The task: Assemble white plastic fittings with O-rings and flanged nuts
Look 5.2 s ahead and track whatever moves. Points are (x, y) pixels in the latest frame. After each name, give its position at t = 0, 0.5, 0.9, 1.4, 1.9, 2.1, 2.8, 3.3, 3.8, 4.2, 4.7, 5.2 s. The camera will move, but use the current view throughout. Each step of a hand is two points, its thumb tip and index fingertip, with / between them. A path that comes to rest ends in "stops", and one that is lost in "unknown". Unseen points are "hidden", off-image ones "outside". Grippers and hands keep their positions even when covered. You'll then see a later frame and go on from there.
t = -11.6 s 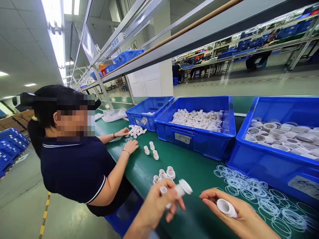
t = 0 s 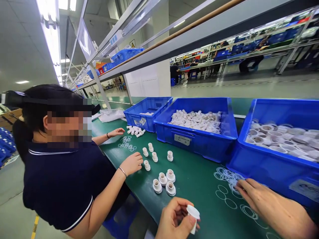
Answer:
white threaded plastic fitting: (192, 216) (198, 208) (207, 207) (206, 211) (200, 209) (201, 210) (164, 202) (161, 194) (163, 196) (163, 196) (162, 207) (139, 173)
translucent O-ring: hidden hidden hidden hidden hidden (204, 203) (173, 207) (169, 186) (167, 193) (166, 195) (165, 203) hidden
left hand: (188, 208)/(187, 200) (201, 211)/(200, 202) (212, 211)/(204, 193) (209, 212)/(208, 206) (203, 209)/(202, 203) (205, 215)/(203, 206) (162, 200)/(164, 199) (161, 198)/(162, 185) (168, 201)/(168, 192) (164, 198)/(164, 193) (161, 200)/(165, 207) (140, 174)/(142, 170)

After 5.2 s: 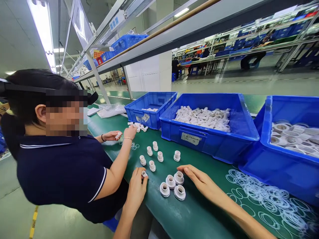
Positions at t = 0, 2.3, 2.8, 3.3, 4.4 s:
handful of white flanged nuts: hidden hidden hidden (204, 155) (212, 182)
left hand: (145, 175)/(147, 171) (111, 142)/(114, 140) (152, 183)/(163, 180) (188, 152)/(208, 148) (197, 166)/(213, 165)

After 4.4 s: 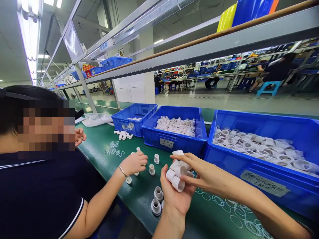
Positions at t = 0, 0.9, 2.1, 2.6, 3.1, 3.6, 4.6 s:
handful of white flanged nuts: (177, 174) (126, 194) (140, 196) (133, 195) (138, 194) (137, 196) (141, 205)
white flanged nut: hidden (173, 172) hidden (166, 173) stops
white flanged nut: hidden hidden hidden (152, 166) (156, 172) (162, 178) hidden
white flanged nut: hidden hidden hidden hidden hidden (147, 153) (154, 168)
left hand: (168, 163)/(178, 161) (117, 186)/(125, 178) (132, 185)/(141, 177) (127, 185)/(133, 177) (132, 183)/(140, 176) (128, 182)/(135, 175) (135, 188)/(148, 184)
right hand: (181, 174)/(171, 156) (173, 173)/(168, 169) (149, 186)/(143, 178) (154, 170)/(151, 167) (147, 188)/(142, 178) (146, 157)/(147, 155) (144, 197)/(136, 191)

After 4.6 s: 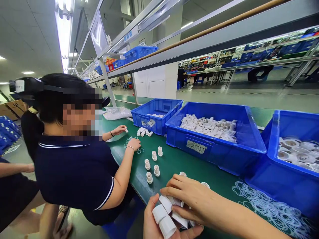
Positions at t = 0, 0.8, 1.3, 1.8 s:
handful of white flanged nuts: (167, 216) (144, 200) (147, 206) (151, 213)
left hand: (159, 193)/(175, 193) (138, 188)/(147, 180) unknown
right hand: (173, 208)/(161, 199) (171, 182)/(164, 180) unknown

